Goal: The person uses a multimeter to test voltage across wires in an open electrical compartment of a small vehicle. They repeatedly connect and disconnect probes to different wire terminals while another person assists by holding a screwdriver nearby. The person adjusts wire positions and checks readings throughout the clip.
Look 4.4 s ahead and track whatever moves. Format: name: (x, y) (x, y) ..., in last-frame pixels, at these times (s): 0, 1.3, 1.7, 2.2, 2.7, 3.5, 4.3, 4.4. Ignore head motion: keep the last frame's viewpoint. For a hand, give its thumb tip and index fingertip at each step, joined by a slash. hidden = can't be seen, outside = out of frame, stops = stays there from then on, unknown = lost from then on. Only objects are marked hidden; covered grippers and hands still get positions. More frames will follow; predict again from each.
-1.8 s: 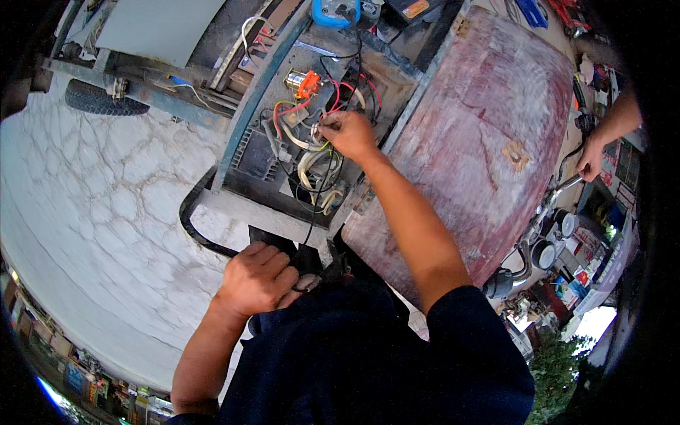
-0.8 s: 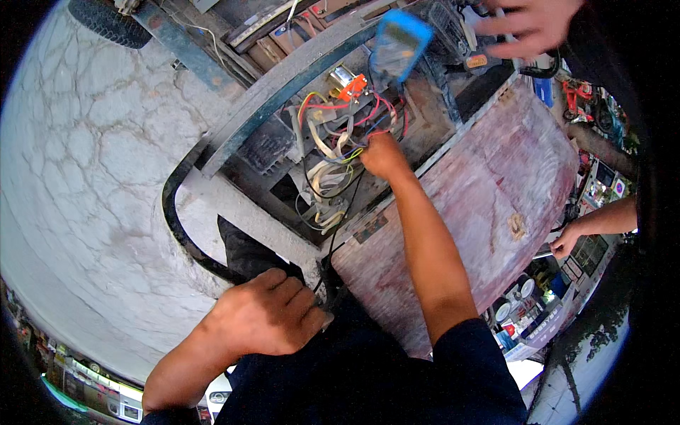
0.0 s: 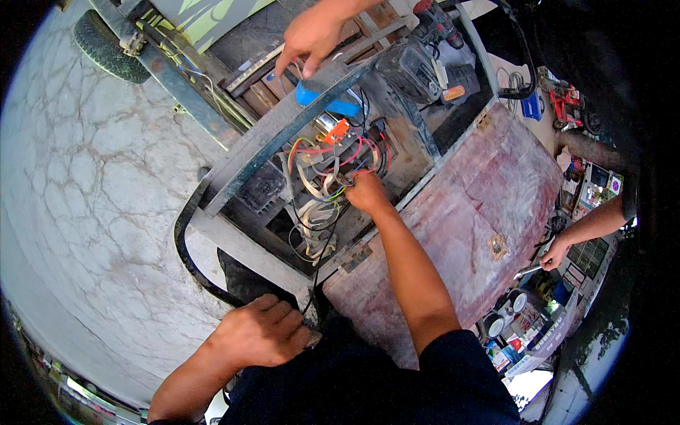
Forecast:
black test lead with probe: (317, 270) (320, 268) (317, 262) (315, 254) (319, 248) (348, 254) (333, 265) (332, 265)
red test lead with probe: (372, 151) (372, 153) (377, 154) (380, 158) (373, 168) (387, 155) (374, 156) (375, 155)
left hand: (305, 338)/(285, 339) (304, 339)/(291, 341) (302, 344)/(309, 336) (302, 343)/(299, 338) (303, 345)/(307, 330) (360, 338)/(352, 335) (328, 337)/(327, 329) (327, 337)/(325, 329)
right hand: (345, 187)/(349, 182) (352, 193)/(357, 190) (353, 193)/(359, 191) (353, 196)/(358, 194) (341, 198)/(349, 197) (366, 188)/(376, 188) (352, 191)/(359, 190) (355, 193)/(361, 192)

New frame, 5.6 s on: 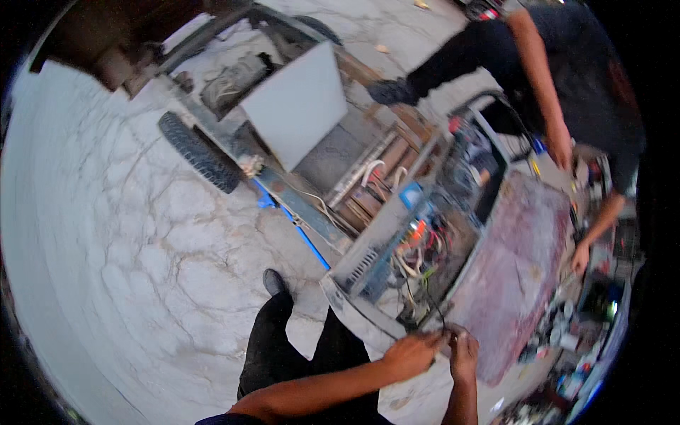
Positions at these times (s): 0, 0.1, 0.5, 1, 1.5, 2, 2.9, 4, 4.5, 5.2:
black test lead with probe: (439, 313) (438, 321) (430, 320) (427, 314) (424, 322) (435, 338) (441, 351) (443, 351) (444, 346) (442, 354)
left hand: (432, 353)/(443, 337) (430, 349)/(442, 333) (429, 341)/(439, 330) (351, 329)/(355, 319) (179, 193)/(176, 204) (212, 105)/(207, 102) (220, 113)/(216, 109) (205, 109)/(199, 106) (195, 102)/(187, 95) (192, 92)/(192, 85)
right hand: (461, 329)/(448, 324) (452, 341)/(443, 330) (419, 348)/(419, 339) (428, 329)/(422, 323) (432, 340)/(430, 337) (448, 359)/(449, 359) (453, 370)/(455, 369) (455, 373)/(455, 372) (456, 369)/(458, 366) (451, 382)/(458, 376)

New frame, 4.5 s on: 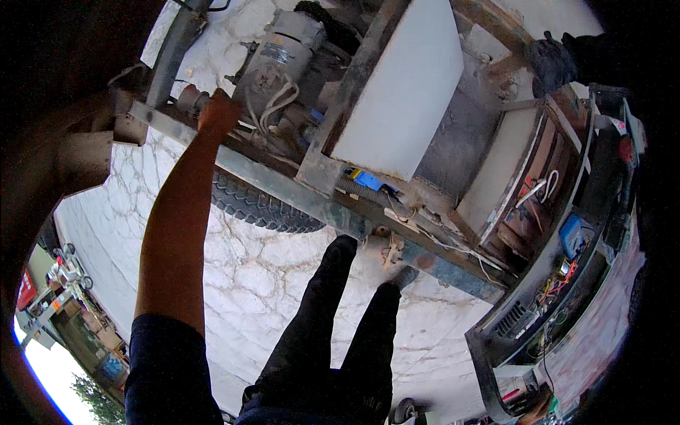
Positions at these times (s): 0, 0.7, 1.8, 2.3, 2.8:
black test lead with probe: (547, 372) (543, 376) (537, 376) (538, 379) (539, 384)
thin white wire: (452, 249) (452, 249) (474, 213) (471, 216) (463, 228)
left hand: (243, 107)/(226, 100) (232, 106)/(227, 95) (406, 188)/(401, 186) (407, 204)/(406, 194) (401, 218)/(402, 206)
right hand: (547, 399)/(549, 392) (539, 407)/(545, 400) (538, 412)/(535, 408) (537, 416)/(540, 409) (532, 422)/(541, 411)

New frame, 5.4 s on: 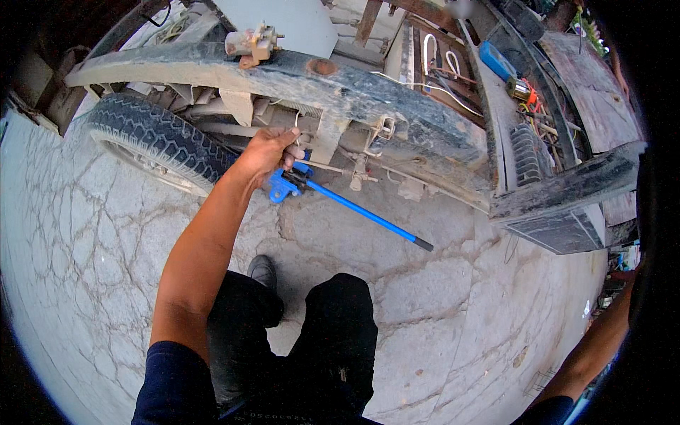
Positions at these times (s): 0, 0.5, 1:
thin white wire: (388, 78) (379, 72) (372, 100)
left hand: (296, 128)/(298, 142) (302, 139)/(298, 153) (305, 169)/(301, 171)

